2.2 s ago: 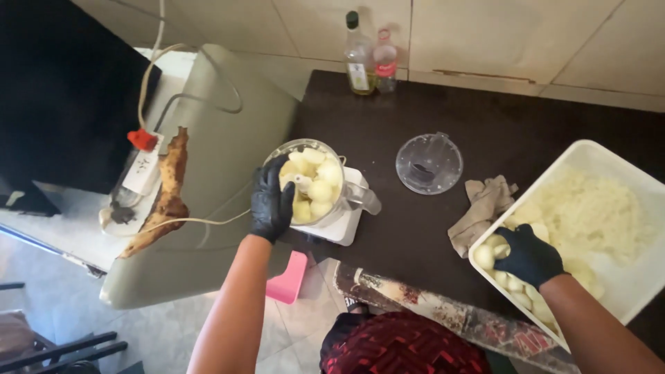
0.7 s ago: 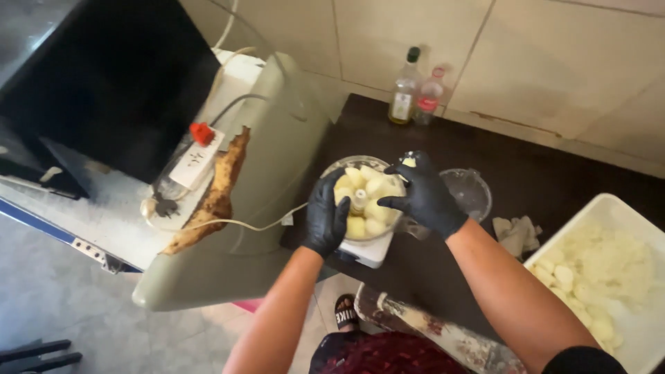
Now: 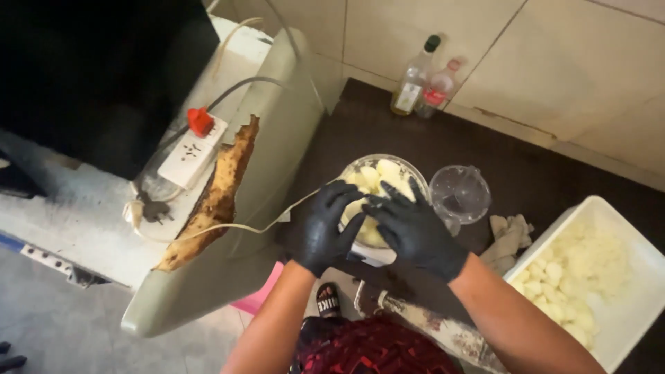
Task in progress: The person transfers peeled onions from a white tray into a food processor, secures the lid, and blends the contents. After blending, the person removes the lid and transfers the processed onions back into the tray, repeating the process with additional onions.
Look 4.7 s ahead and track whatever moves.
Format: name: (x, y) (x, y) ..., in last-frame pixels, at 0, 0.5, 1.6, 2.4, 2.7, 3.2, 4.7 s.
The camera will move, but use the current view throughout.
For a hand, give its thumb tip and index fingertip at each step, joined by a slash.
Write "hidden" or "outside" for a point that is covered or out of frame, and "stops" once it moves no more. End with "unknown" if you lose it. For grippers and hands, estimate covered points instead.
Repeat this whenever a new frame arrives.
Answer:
clear food processor lid: (459, 194) (459, 194) (459, 194) (464, 188) (497, 192) (419, 209) (375, 190)
handful of peeled onions: (388, 199) (398, 209) (421, 212) (421, 212) (421, 212) hidden hidden
left hand: (363, 214)/(362, 196) (351, 192)/(346, 183) (459, 286)/(471, 283) (465, 334)/(465, 321) (511, 302)/(514, 273) (442, 229)/(396, 192) (374, 184)/(359, 133)
right hand: (375, 222)/(372, 214) (388, 240)/(390, 227) (569, 322)/(570, 317) (459, 192)/(463, 178) (523, 207)/(549, 182) (541, 289)/(560, 257) (450, 231)/(455, 214)

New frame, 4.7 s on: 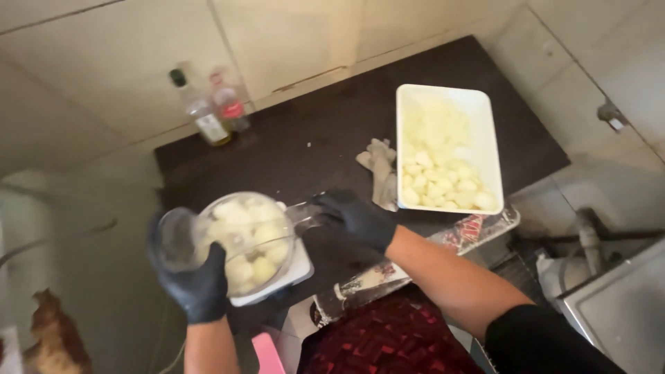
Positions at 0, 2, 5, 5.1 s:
right hand: (313, 216)/(306, 199) (431, 158)/(429, 151) (440, 176)/(438, 172) (441, 172)/(438, 166)

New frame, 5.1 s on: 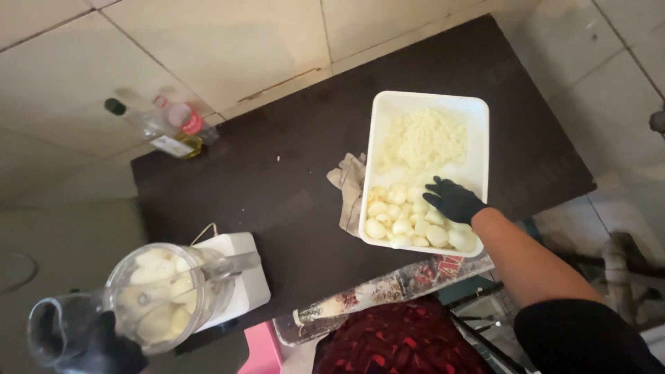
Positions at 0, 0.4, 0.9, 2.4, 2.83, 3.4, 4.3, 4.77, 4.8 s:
clear food processor lid: hidden (137, 308) (130, 313) outside (97, 351) (81, 369) (97, 354) stops
right hand: (424, 195)/(425, 185) (391, 175)/(388, 156) (383, 168)/(383, 161) outside outside outside/(8, 337) outside/(25, 315) outside/(26, 323) outside/(26, 322)

